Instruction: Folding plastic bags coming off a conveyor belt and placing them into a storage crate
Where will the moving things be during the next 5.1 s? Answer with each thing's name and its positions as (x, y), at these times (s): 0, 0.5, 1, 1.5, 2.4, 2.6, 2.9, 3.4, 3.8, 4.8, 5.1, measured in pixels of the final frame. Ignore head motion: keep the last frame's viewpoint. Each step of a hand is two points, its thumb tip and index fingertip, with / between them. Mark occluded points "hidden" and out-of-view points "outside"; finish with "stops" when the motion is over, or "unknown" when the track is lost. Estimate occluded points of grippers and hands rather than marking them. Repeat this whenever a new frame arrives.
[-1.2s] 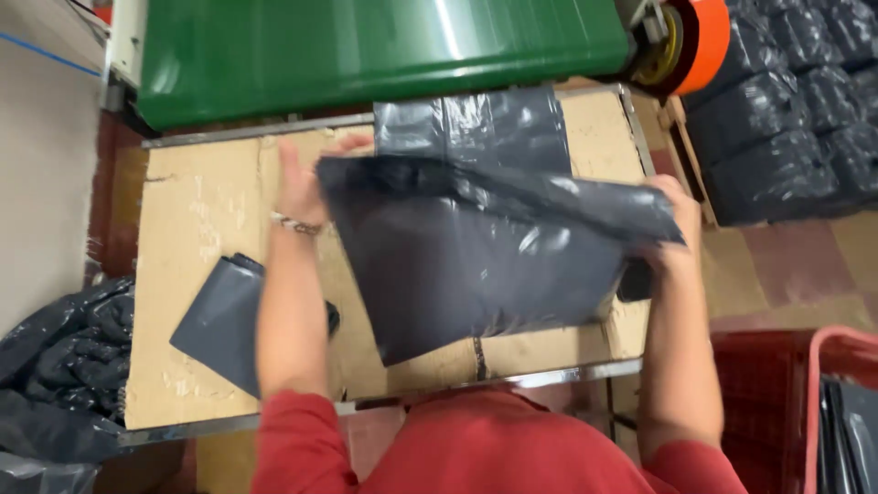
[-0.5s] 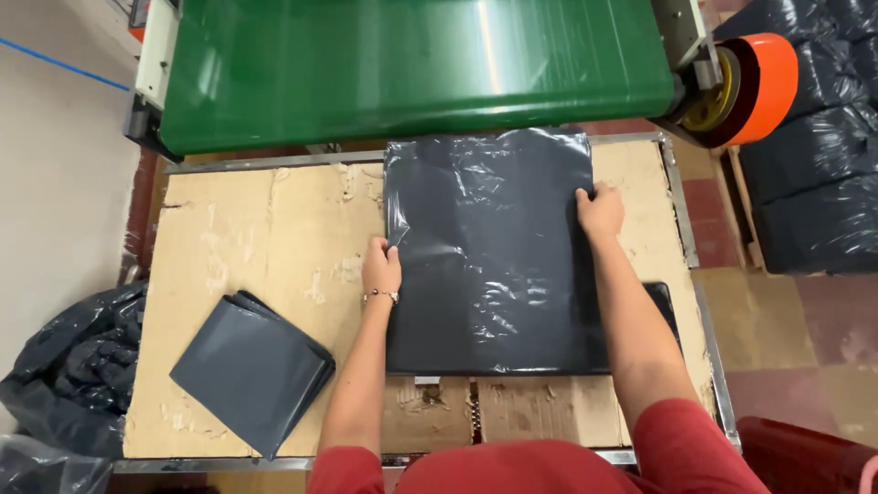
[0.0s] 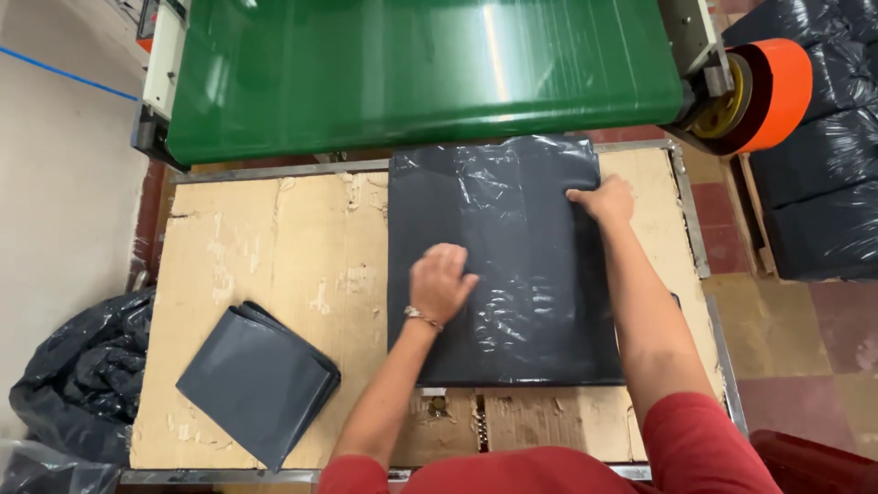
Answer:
black plastic bag: (501, 261) (505, 259) (499, 306) (499, 321) (543, 358) (539, 353) (554, 361) (322, 360) (285, 361) outside outside
stack of folded black bags: (258, 384) (258, 384) (258, 384) (258, 384) (258, 384) (258, 384) (258, 384) (258, 384) (287, 371) outside outside
left hand: (474, 272)/(459, 246) (500, 288)/(493, 267) (374, 230)/(424, 244) (400, 293)/(382, 271) (479, 304)/(485, 338) (476, 328)/(464, 334) (513, 330)/(497, 314) (236, 380)/(217, 361) (244, 339)/(227, 332) outside outside
right hand: (568, 194)/(604, 188) (565, 188)/(598, 180) (605, 296)/(606, 290) (622, 349)/(605, 345) (559, 408)/(553, 429) (575, 407)/(567, 409) (581, 406)/(581, 405) (393, 388)/(406, 400) (319, 396)/(331, 391) outside outside

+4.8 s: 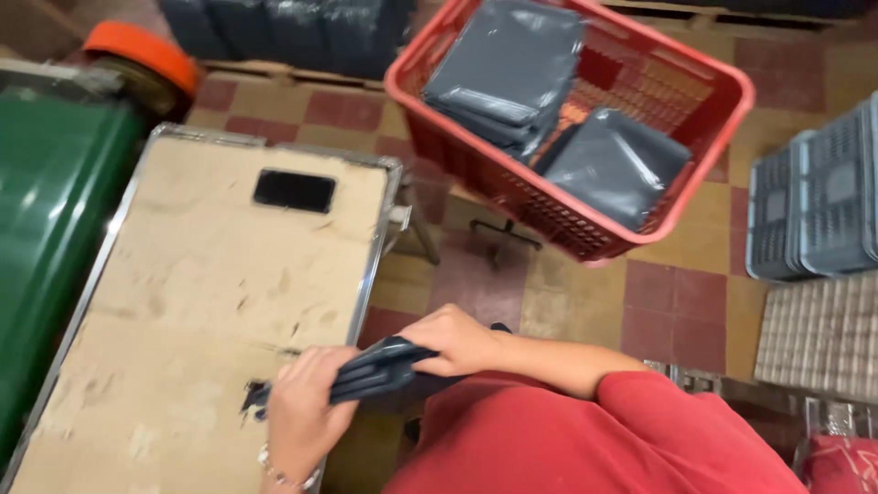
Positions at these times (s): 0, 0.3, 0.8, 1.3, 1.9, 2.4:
black plastic bag: (373, 368) (518, 246) (600, 163) (615, 152) (605, 165) (604, 168)
stack of folded black bags: (370, 377) (514, 256) (595, 173) (613, 162) (603, 173) (605, 175)
left hand: (356, 388)/(359, 358) (498, 242)/(518, 219) (589, 166)/(593, 119) (591, 197)/(586, 183) (613, 228)/(587, 226) (641, 224)/(603, 219)
right hand: (405, 366)/(389, 349) (552, 254)/(540, 229) (628, 174)/(639, 164) (640, 149)/(659, 137) (617, 152)/(610, 121) (594, 177)/(592, 114)

